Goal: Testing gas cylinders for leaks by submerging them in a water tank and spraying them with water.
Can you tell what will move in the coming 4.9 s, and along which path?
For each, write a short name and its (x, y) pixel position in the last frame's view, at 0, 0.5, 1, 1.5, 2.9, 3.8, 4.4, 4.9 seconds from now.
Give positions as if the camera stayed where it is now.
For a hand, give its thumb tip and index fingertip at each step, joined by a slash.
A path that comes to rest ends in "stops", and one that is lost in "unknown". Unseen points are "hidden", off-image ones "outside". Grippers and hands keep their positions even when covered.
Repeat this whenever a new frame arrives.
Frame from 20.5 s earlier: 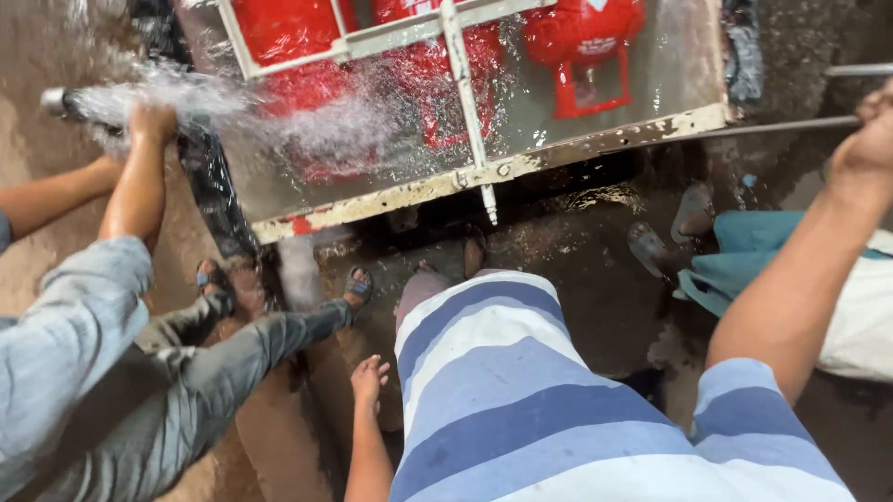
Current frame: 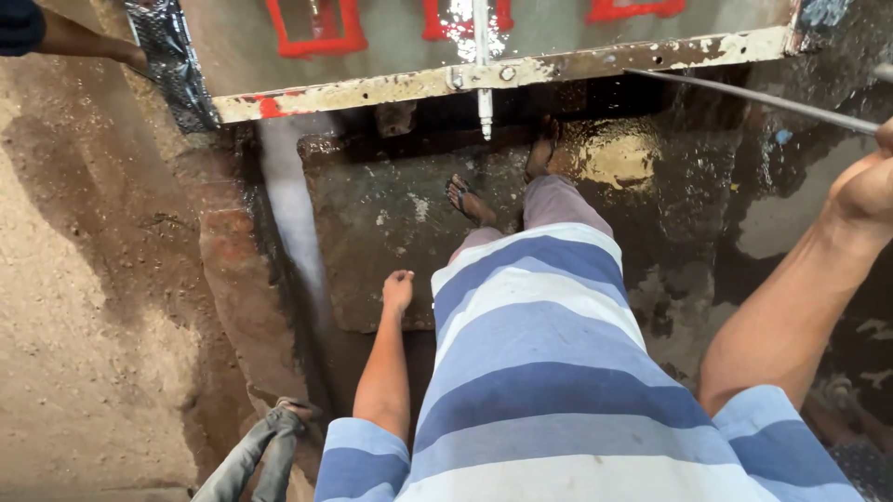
metal hook rod with handle: hidden (846, 48) outside (745, 9) outside outside outside (560, 49)
red gas cylinder: (635, 8) (635, 8) (635, 8) (635, 8) outside outside outside outside
red gas cylinder: (463, 21) (463, 21) (463, 21) (463, 21) (463, 21) (463, 21) (463, 21) outside
left hand: (411, 271)/(406, 272) (483, 185)/(477, 185) (442, 130)/(444, 142) (419, 89)/(443, 119) (414, 87)/(427, 113) (412, 77)/(428, 107) (408, 76)/(429, 104) (409, 111)/(418, 136)

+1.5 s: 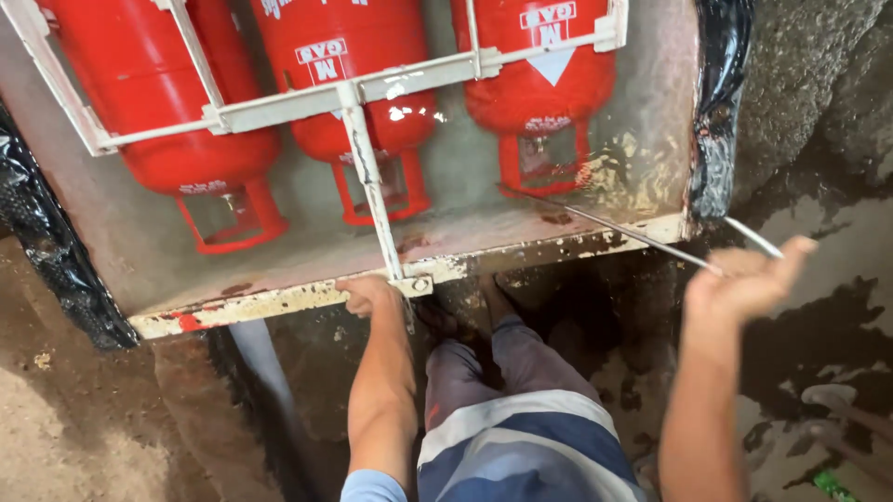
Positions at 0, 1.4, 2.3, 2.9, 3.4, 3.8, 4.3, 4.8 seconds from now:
metal hook rod with handle: (642, 238) (690, 185) (635, 189) (605, 203) (479, 211) (614, 199) (461, 193) (476, 204)
red gas cylinder: (537, 49) (506, 21) outside outside (468, 2) stops
red gas cylinder: (352, 63) (352, 63) (352, 63) (352, 63) (332, 56) (341, 77) (326, 69) (305, 32)
left hand: (334, 280)/(366, 290) (329, 273)/(349, 286) (325, 268)/(348, 283) (320, 269)/(349, 281) (331, 283)/(345, 299) (339, 274)/(349, 292) (332, 271)/(347, 284) (341, 276)/(352, 291)
right hand: (818, 249)/(779, 244) (727, 207)/(719, 210) (732, 184)/(724, 180) (747, 204)/(779, 228) (537, 189)/(528, 198) (756, 176)/(749, 210) (525, 175)/(518, 179) (561, 202)/(566, 221)

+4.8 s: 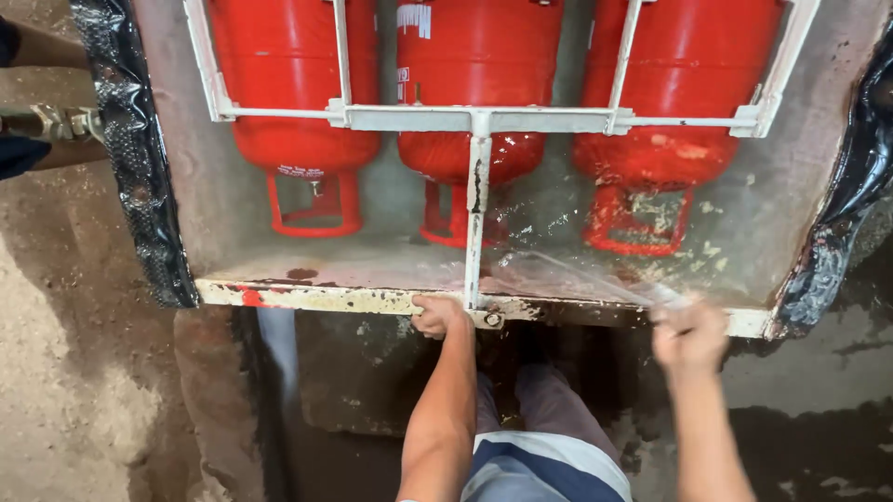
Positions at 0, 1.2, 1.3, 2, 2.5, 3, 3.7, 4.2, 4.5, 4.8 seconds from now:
metal hook rod with handle: (593, 278) (572, 236) (571, 233) (267, 163) (204, 184) (347, 193) (140, 296) (710, 437) (699, 312) (687, 285)
red gas cylinder: (477, 72) (521, 56) (524, 55) (486, 46) stops
red gas cylinder: (296, 72) (296, 72) (296, 72) (266, 35) (240, 9) (323, 29) (225, 45) outside stops
left hand: (413, 299)/(419, 314) (355, 287)/(349, 285) (273, 272)/(263, 278) (153, 202)/(174, 213) (157, 195)/(176, 205) (158, 197)/(178, 208) (155, 198)/(173, 205) (245, 282)/(240, 287) (325, 329)/(325, 327) (350, 353)/(350, 349)

